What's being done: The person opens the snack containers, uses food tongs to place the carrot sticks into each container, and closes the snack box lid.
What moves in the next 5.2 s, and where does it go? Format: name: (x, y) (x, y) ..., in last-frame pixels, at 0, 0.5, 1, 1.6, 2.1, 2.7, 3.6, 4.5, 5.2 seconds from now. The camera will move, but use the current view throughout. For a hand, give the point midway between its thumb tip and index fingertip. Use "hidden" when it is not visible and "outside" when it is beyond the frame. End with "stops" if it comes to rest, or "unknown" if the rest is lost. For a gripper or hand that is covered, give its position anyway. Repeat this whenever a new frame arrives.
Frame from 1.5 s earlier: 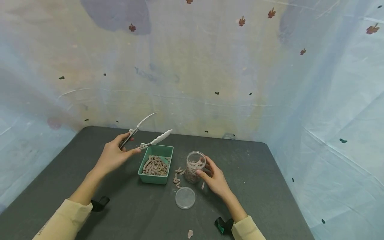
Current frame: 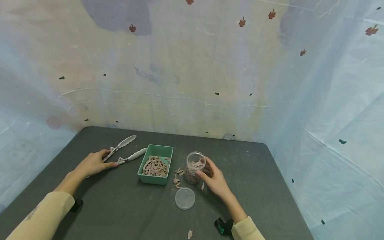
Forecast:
round clear plastic lid: (185, 198) (185, 198) (185, 198) (185, 198) (185, 198) (185, 199) (185, 198) (184, 155) (196, 159)
left hand: (111, 158) (110, 144) (141, 135) (178, 160) (185, 189) (184, 203) (184, 204) (185, 159) (197, 161)

